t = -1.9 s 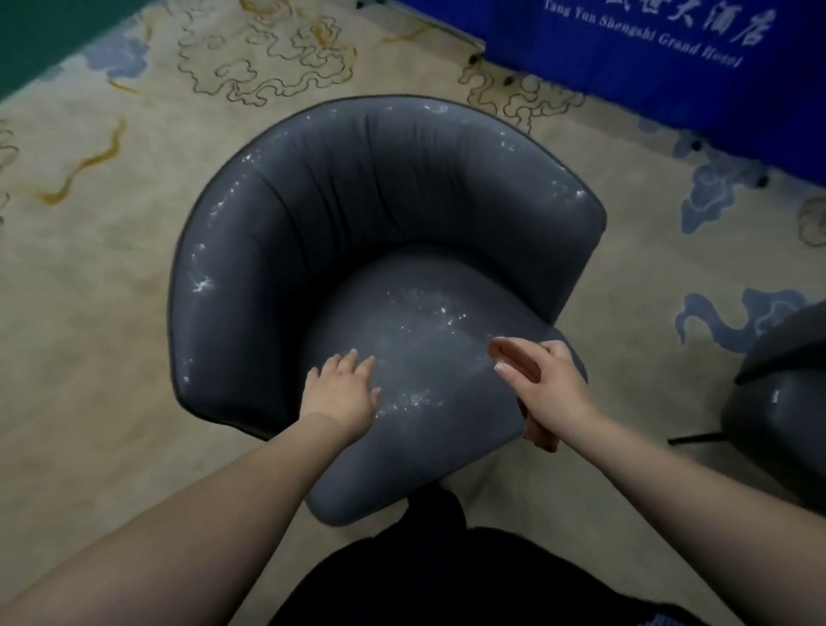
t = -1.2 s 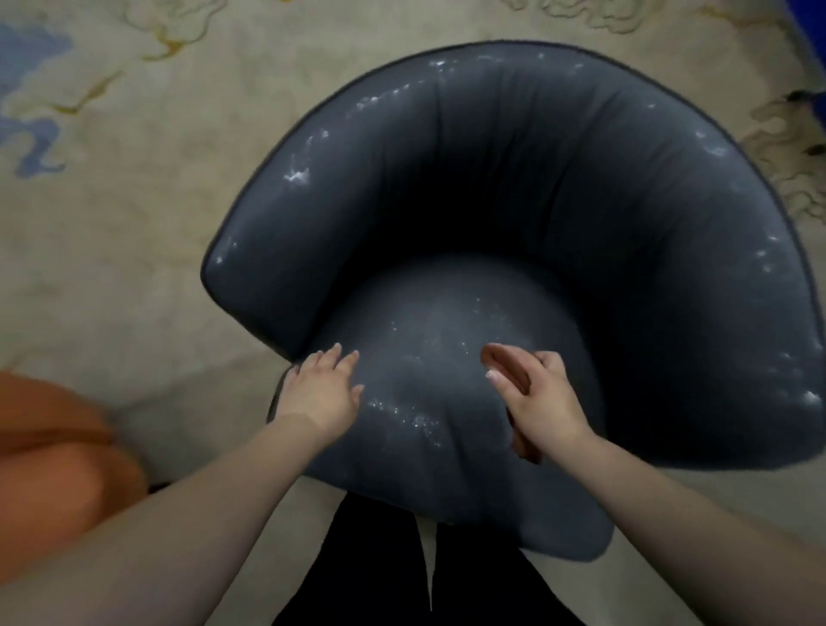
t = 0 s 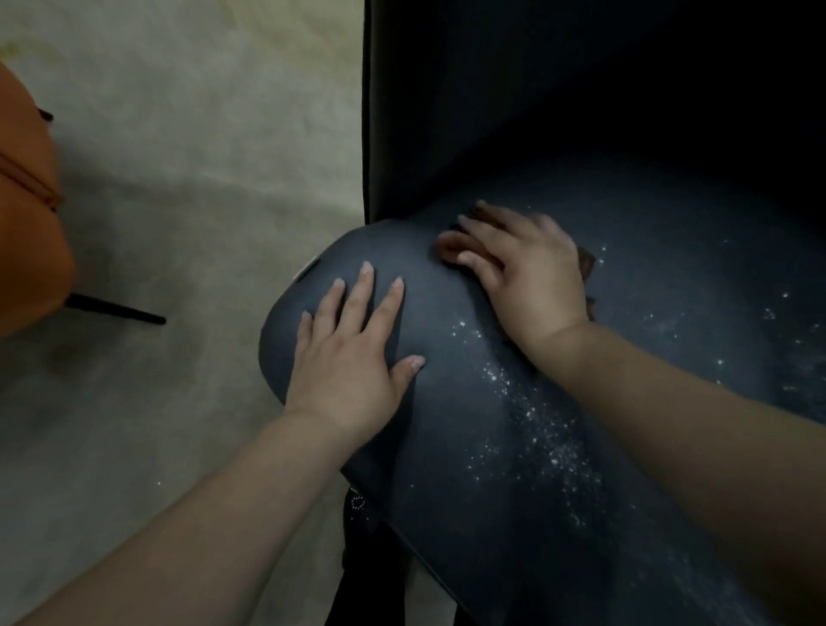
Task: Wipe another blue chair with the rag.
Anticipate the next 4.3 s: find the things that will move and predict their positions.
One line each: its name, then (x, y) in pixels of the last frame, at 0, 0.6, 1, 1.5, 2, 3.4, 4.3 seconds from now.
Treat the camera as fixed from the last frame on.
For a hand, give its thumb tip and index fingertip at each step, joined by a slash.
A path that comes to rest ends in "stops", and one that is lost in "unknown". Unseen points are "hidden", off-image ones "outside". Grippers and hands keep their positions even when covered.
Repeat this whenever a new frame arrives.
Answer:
folded brown rag: (510, 258) (519, 335) (457, 328) (437, 346) (536, 311) (601, 199) (730, 223)
left hand: (421, 349)/(394, 270) (402, 370)/(364, 280) (353, 370)/(329, 290) (348, 382)/(325, 300) (444, 333)/(422, 259) (477, 300)/(460, 231) (567, 268)/(552, 204)
right hand: (463, 248)/(465, 214) (477, 360)/(466, 322) (401, 353)/(385, 318) (387, 384)/(367, 350) (502, 322)/(496, 282) (559, 170)/(566, 138) (694, 211)/(703, 179)

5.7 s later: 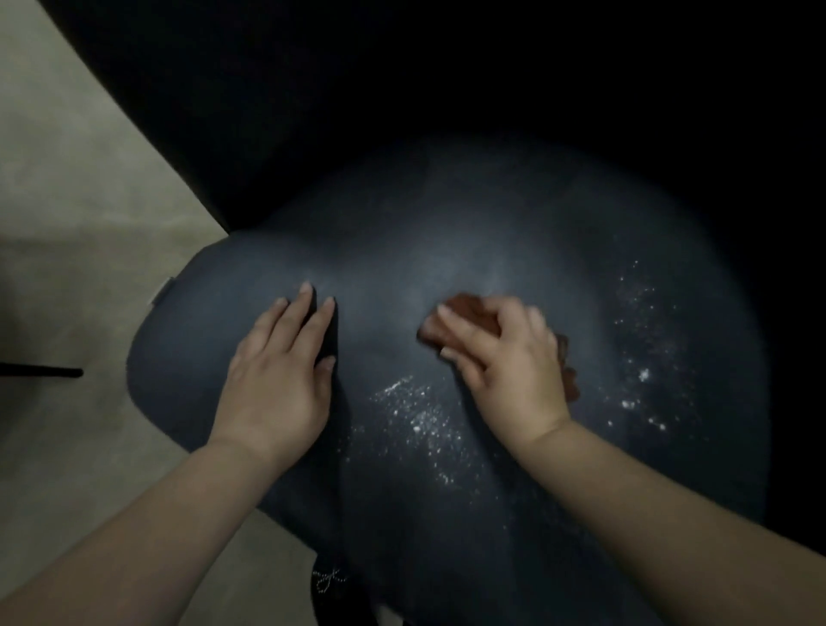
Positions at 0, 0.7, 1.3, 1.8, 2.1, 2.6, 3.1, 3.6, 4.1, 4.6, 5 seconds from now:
folded brown rag: (484, 333) (451, 345) (377, 400) (342, 446) (326, 431) (403, 367) (450, 522) (489, 507) (536, 541) (582, 522) (606, 550)
left hand: (327, 356)/(322, 299) (262, 430)/(253, 373) (239, 447)/(228, 385) (227, 448)/(226, 385) (231, 446)/(229, 384) (292, 441)/(286, 382) (331, 454)/(330, 393) (379, 457)/(376, 395) (435, 473)/(442, 412) (468, 487)/(480, 427) (467, 489)/(482, 431)
right hand: (445, 347)/(438, 311) (418, 344)/(415, 310) (339, 416)/(324, 379) (305, 477)/(277, 445) (282, 457)/(261, 424) (366, 373)/(362, 338) (415, 532)/(416, 483) (449, 510)/(448, 464) (502, 552)/(493, 506) (545, 528)/(545, 488) (569, 552)/(570, 514)

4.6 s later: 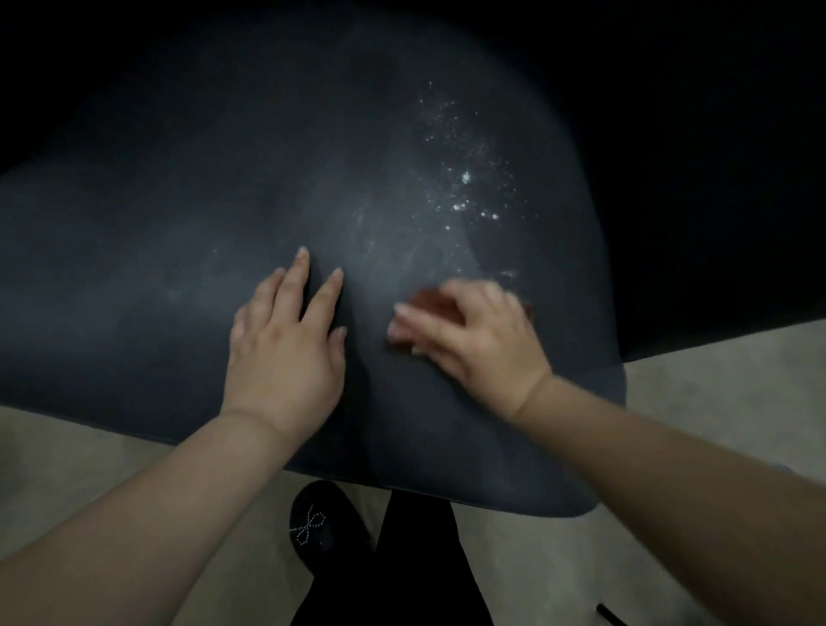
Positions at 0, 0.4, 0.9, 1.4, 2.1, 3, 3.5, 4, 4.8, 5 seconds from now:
folded brown rag: (445, 318) (475, 334) (500, 256) (567, 259) (546, 191) (500, 78) (436, 47) (450, 63) (435, 192) (461, 163)
left hand: (336, 331)/(329, 273) (338, 334)/(333, 278) (350, 280)/(339, 224) (355, 257)/(343, 207) (357, 213)/(346, 167) (356, 155)/(324, 104) (365, 167)/(329, 108) (364, 165)/(329, 105) (302, 228)/(285, 170) (297, 228)/(284, 172)
right hand: (418, 338)/(404, 301) (448, 352)/(435, 318) (472, 267)/(470, 229) (547, 246)/(580, 214) (529, 172)/(551, 141) (480, 56)/(482, 33) (404, 35)/(400, 11) (424, 60)/(420, 39) (405, 193)/(413, 159) (446, 143)/(459, 116)

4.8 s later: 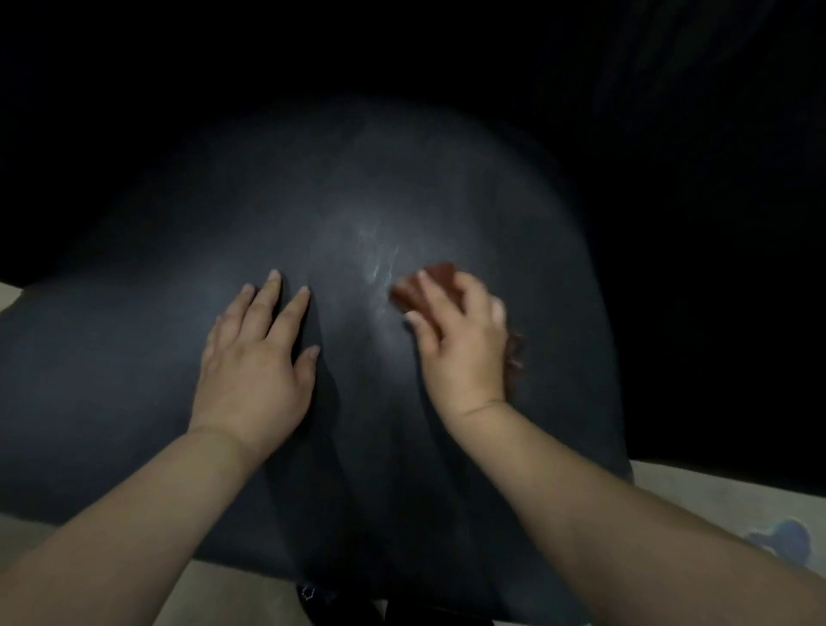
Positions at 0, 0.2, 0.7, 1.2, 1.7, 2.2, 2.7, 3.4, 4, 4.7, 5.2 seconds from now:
folded brown rag: (445, 307) (472, 286) (408, 303) (417, 255) (408, 242) (393, 223) (383, 406) (277, 476) hidden hidden hidden
left hand: (313, 346)/(297, 287) (308, 346)/(296, 288) (297, 359)/(285, 300) (262, 366)/(251, 310) (226, 344)/(211, 292) (195, 345)/(181, 295) (204, 432)/(191, 363) outside unknown
right hand: (416, 309)/(424, 273) (457, 269)/(471, 237) (393, 317)/(402, 270) (405, 264)/(413, 221) (396, 249)/(402, 211) (379, 221)/(377, 187) (372, 408)/(359, 372) (178, 432)/(212, 278) unknown

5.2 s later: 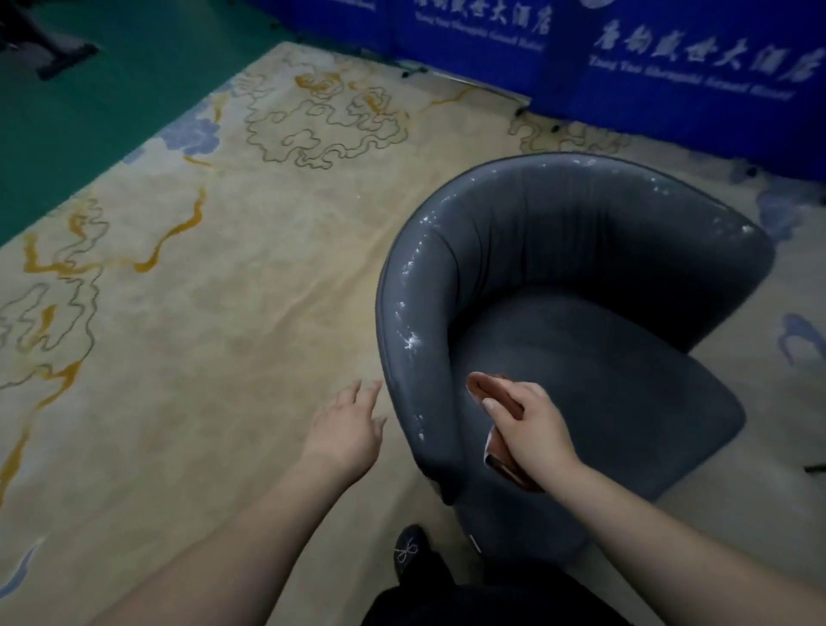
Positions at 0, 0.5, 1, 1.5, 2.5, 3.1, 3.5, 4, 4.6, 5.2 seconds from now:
folded brown rag: (503, 419) (532, 442) (465, 426) (427, 409) (412, 369) (423, 352) (423, 340) (421, 332) (422, 355) (403, 377)
left hand: (379, 409)/(373, 371) (393, 385)/(380, 342) (399, 352)/(378, 295) (399, 358)/(387, 298) (395, 347)/(386, 277) (393, 344)/(390, 274) (393, 345)/(389, 274) (387, 337)/(385, 278) stops
right hand: (488, 399)/(484, 377) (519, 417)/(520, 396) (461, 407)/(463, 387) (426, 395)/(442, 379) (397, 367)/(413, 347) (419, 338)/(432, 320) (420, 327)/(429, 311) (415, 323)/(422, 304) (419, 350)/(423, 327) (389, 379)/(388, 361)

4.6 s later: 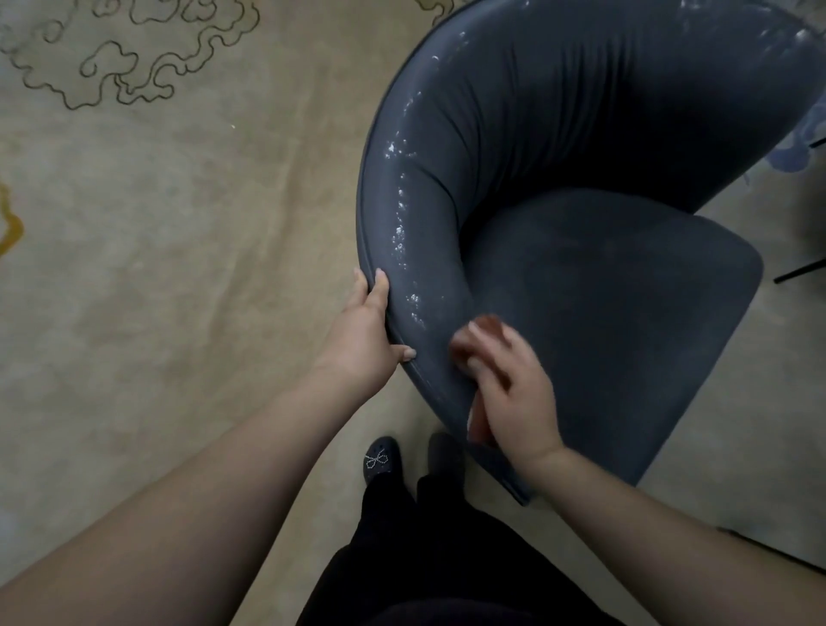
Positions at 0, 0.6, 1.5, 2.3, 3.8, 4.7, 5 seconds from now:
folded brown rag: (480, 365) (468, 407) (444, 325) (420, 265) (402, 176) (404, 155) (410, 149)
left hand: (410, 348)/(374, 261) (412, 348)/(374, 260) (411, 341)/(363, 247) (407, 336)/(358, 242) (376, 234)/(363, 148) (374, 225)/(366, 145) (375, 222)/(366, 142)
right hand: (472, 359)/(466, 325) (448, 416)/(438, 393) (427, 340)/(413, 310) (409, 281)/(394, 251) (388, 191)/(379, 153) (388, 164)/(382, 134) (394, 165)/(386, 132)

